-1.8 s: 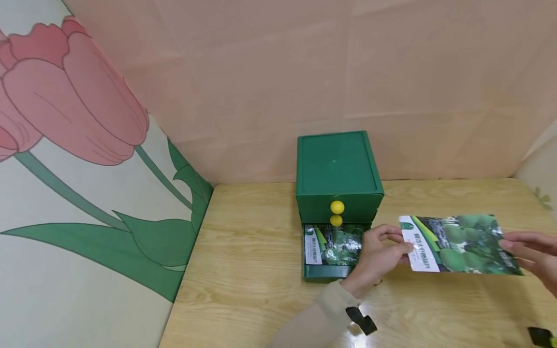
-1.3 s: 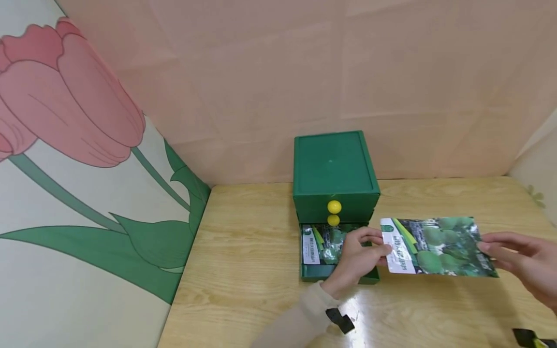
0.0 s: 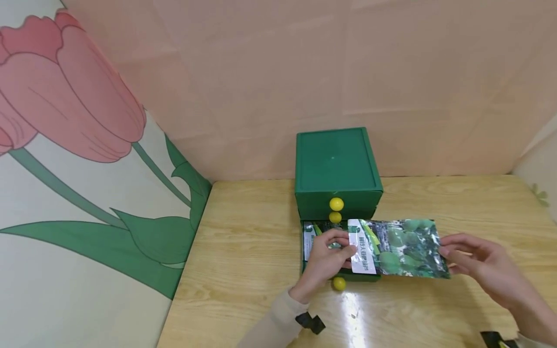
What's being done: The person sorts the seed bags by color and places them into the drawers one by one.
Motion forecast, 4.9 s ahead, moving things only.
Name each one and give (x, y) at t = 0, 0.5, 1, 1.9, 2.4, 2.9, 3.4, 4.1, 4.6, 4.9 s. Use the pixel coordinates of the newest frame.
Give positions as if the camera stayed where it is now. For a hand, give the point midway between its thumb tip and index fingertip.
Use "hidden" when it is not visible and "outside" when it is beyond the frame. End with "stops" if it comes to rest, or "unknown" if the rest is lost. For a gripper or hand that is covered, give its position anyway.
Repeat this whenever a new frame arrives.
green seed bag: (397, 248) (380, 251) (366, 254) (344, 251) (340, 248) stops
left hand: (366, 244) (350, 248) (335, 251) (319, 251) (316, 249) (315, 246) (315, 247) (308, 234) (301, 209) (302, 198)
right hand: (450, 249) (433, 253) (417, 256) (393, 253) (386, 249) (383, 249) (382, 250) (388, 256) (389, 269) (382, 280)

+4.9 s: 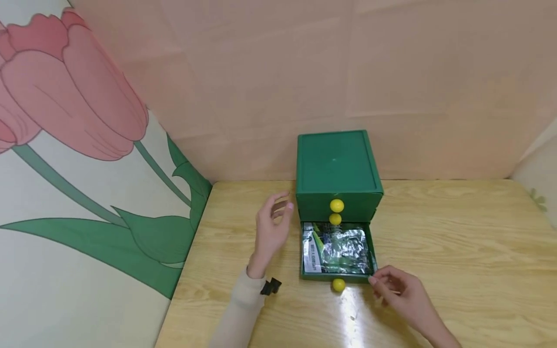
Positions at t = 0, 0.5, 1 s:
left hand: (302, 199) (308, 185) (313, 186)
right hand: (382, 282) (367, 299) (357, 302)

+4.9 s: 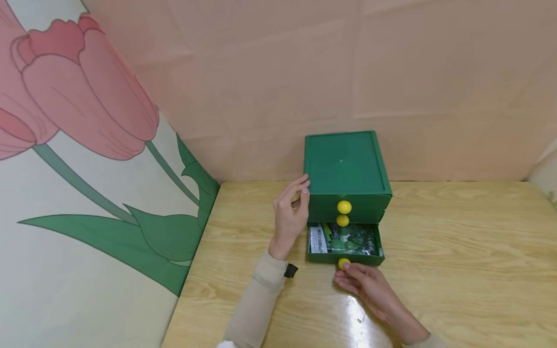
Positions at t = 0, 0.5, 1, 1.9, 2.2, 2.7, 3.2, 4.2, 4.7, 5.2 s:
green drawer with yellow knob: (345, 257) (345, 253) (345, 251) (344, 248) (343, 246) (343, 242) (343, 240) (343, 233) stops
right hand: (351, 266) (351, 262) (351, 259) (351, 257) (351, 256) (351, 251) (350, 247) (350, 241) (350, 238) (350, 236)

